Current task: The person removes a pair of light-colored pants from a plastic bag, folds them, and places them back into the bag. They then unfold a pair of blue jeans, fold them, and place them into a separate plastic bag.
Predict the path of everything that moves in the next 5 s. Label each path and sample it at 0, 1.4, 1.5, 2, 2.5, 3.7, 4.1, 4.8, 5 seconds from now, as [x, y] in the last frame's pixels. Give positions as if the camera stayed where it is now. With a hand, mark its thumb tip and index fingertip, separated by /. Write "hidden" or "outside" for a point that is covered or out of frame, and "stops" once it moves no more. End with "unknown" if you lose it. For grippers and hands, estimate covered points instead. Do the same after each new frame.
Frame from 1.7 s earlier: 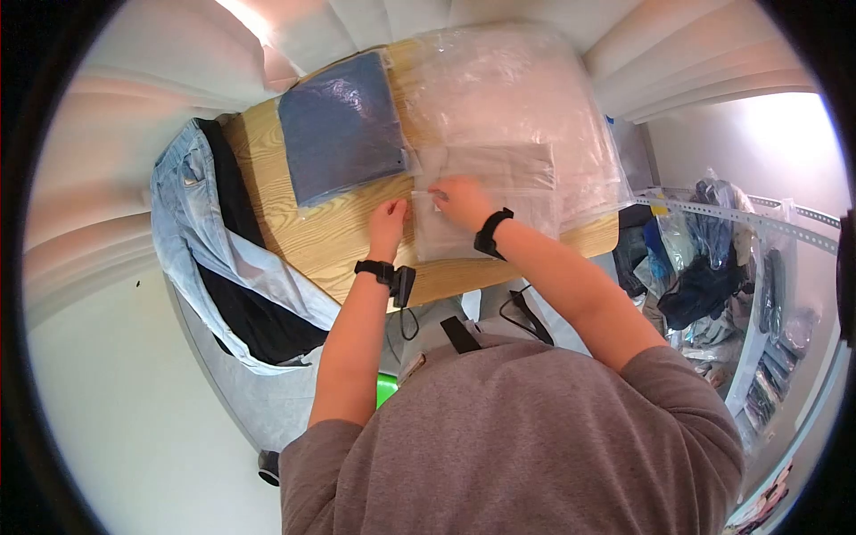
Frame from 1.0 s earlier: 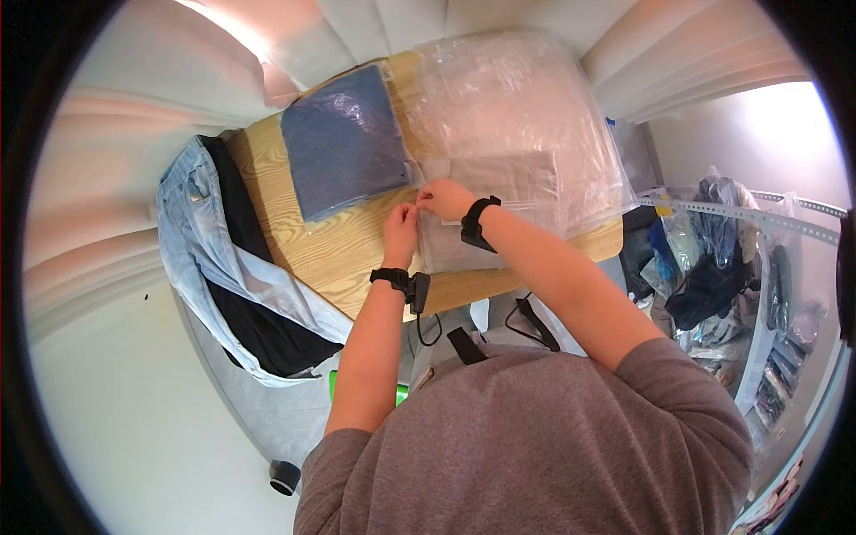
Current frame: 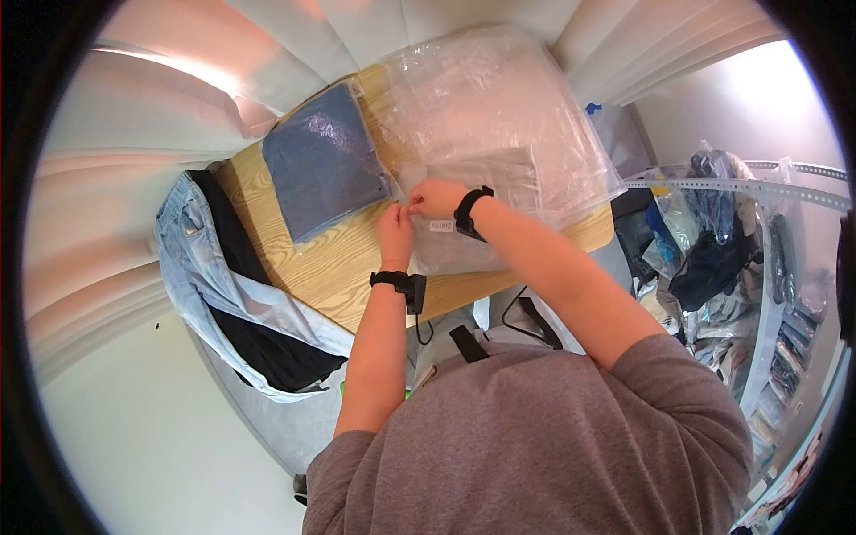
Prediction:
light-colored pants in a clear plastic bag: [479, 198] [480, 204] [479, 204] [475, 201] [467, 237] [467, 266] [470, 259] [465, 267] [467, 265]
left hand: [406, 207]/[408, 215] [404, 210]/[404, 217] [405, 211]/[406, 217] [400, 211]/[402, 215] [392, 312]/[402, 333] [431, 354]/[424, 359] [432, 351]/[425, 357] [427, 359]/[426, 367] [430, 353]/[429, 363]
right hand: [411, 213]/[418, 209] [411, 213]/[417, 214] [412, 214]/[415, 213] [425, 214]/[429, 212] [458, 330]/[460, 327] [432, 354]/[427, 359] [436, 350]/[433, 351] [437, 356]/[432, 362] [438, 354]/[435, 359]

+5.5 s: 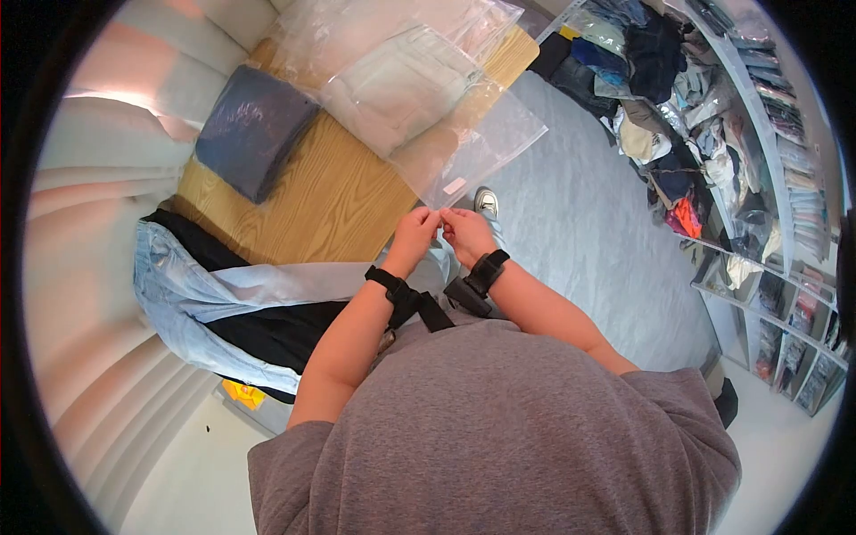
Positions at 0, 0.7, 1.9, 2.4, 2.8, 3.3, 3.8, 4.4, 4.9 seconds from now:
light-colored pants in a clear plastic bag: [409, 96] [409, 96] [414, 94] [413, 90] [407, 91] [396, 88] [391, 89] stops
left hand: [438, 212]/[436, 227] [429, 204]/[428, 219] [395, 206]/[397, 169] [396, 180]/[402, 159] [371, 153]/[379, 168] [357, 140]/[377, 162] [358, 142]/[378, 163] [368, 127]/[345, 127] [398, 109]/[382, 85]
right hand: [444, 206]/[439, 214] [439, 198]/[444, 212] [548, 133]/[548, 146] [508, 116]/[485, 98] [484, 85]/[484, 94] [466, 57]/[471, 63] [433, 74]/[423, 53] [411, 93]/[394, 75] unknown

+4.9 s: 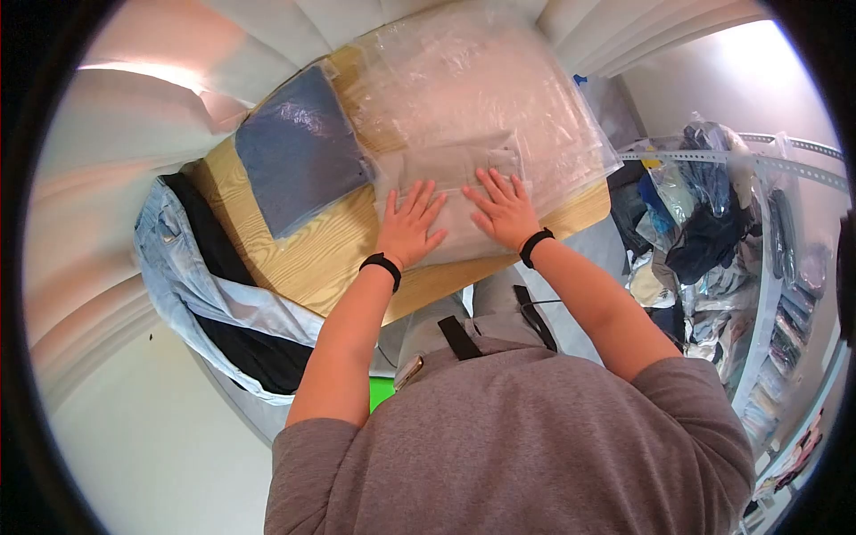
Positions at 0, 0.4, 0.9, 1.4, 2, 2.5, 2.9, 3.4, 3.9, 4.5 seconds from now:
light-colored pants in a clear plastic bag: [451, 198] [450, 197] [453, 197] [453, 198] [453, 197] [458, 162] [446, 138] [373, 215] [303, 164] [287, 128]
left hand: [444, 231]/[443, 195] [442, 231]/[443, 194] [439, 225]/[438, 187] [431, 229]/[431, 191] [398, 269]/[407, 234] [373, 191]/[365, 162] [371, 189]/[356, 166] [297, 265]/[291, 242] [240, 214]/[231, 202] unknown

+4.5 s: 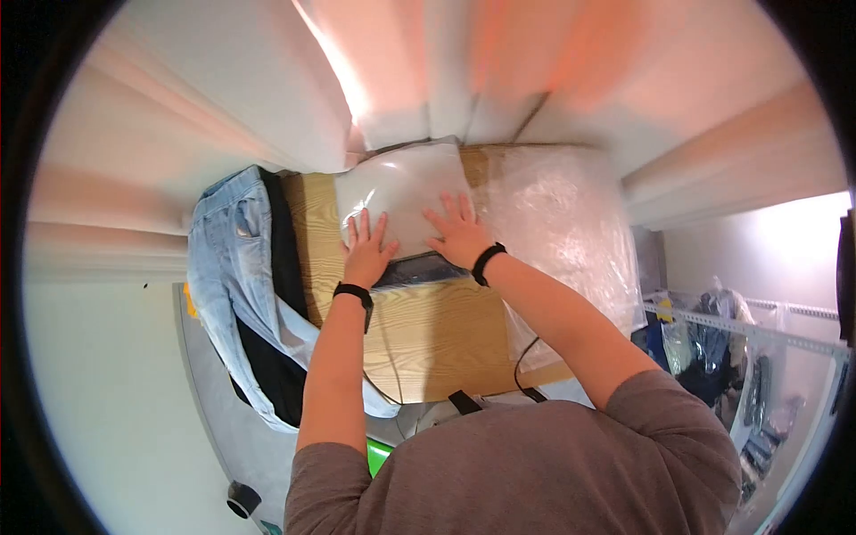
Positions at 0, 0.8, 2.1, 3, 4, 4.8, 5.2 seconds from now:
light blue jeans: [246, 288] [246, 288] [305, 340] [321, 341] [543, 503] [545, 513] [571, 441]
right hand: [434, 242]/[431, 208] [505, 309]/[525, 282] [330, 368]/[329, 348] [291, 303]/[302, 293] outside outside [642, 530]/[647, 517]

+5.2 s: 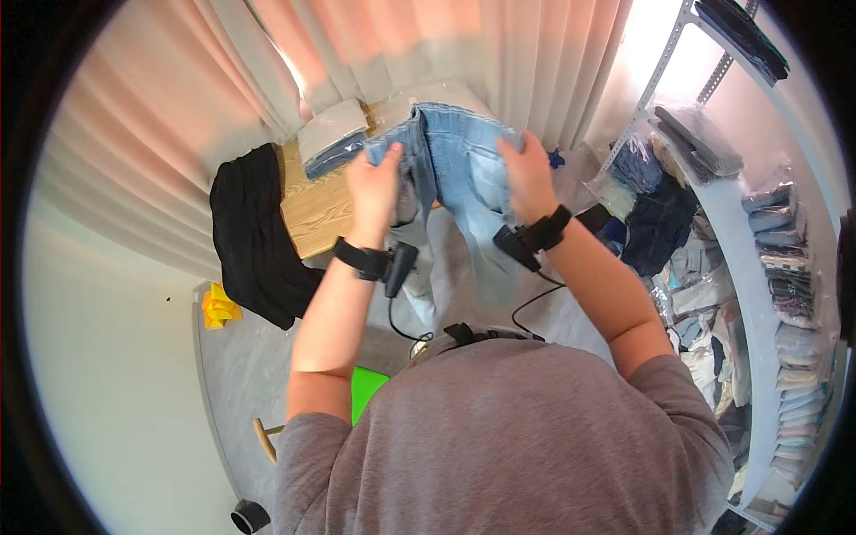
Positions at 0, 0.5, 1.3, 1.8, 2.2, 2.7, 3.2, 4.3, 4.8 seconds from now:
light blue jeans: [455, 187] [437, 164] [453, 246] [420, 217] [406, 243] [384, 260] [398, 267] [389, 183] [405, 197]
left hand: [397, 147]/[399, 148] [443, 165]/[443, 167] [454, 217]/[441, 197] [413, 188]/[407, 161] [362, 208]/[376, 189] [293, 224]/[304, 192] [253, 214]/[255, 208] [274, 220]/[279, 224] [322, 215]/[315, 203]
right hand: [500, 140]/[501, 134] [452, 171]/[447, 164] [475, 219]/[470, 181] [474, 263]/[472, 244] [465, 278]/[462, 271] [467, 284]/[470, 286] [516, 285]/[516, 278] [477, 131]/[489, 130] [502, 143]/[507, 139]

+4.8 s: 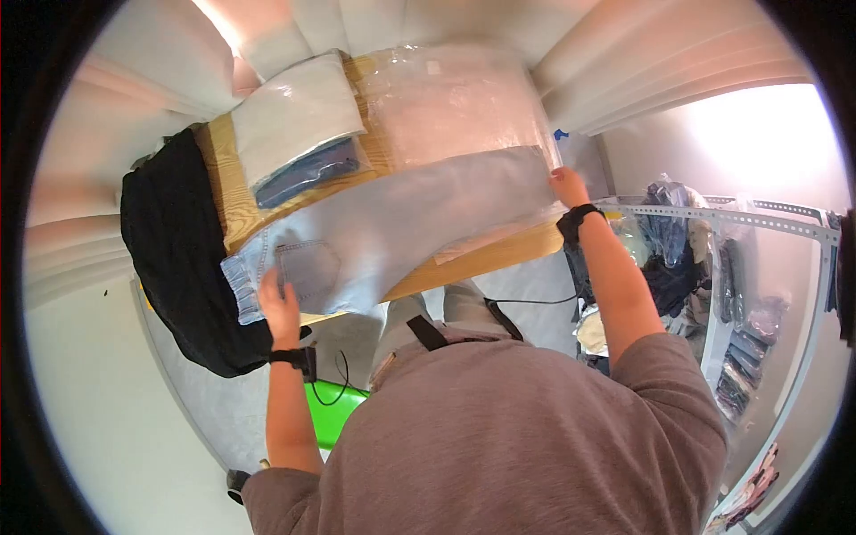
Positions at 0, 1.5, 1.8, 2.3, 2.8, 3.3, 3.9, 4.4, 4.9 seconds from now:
light blue jeans: [395, 227] [363, 248] [351, 250] [360, 245] [360, 243] [364, 237] [361, 233] [386, 223] [396, 220]
left hand: [286, 287]/[273, 271] [256, 315]/[246, 322] [233, 312]/[236, 312] [308, 308]/[302, 287] [351, 321]/[347, 297] [321, 302]/[321, 294] [339, 289]/[339, 274] [348, 291]/[349, 263] [348, 292]/[349, 263]
right hand: [545, 180]/[551, 171] [400, 298]/[373, 287] [397, 294]/[370, 281] [399, 296]/[371, 281] [385, 289]/[374, 274] [407, 258]/[402, 250] [406, 235]/[414, 234] [538, 202]/[537, 196] [539, 185]/[537, 191]

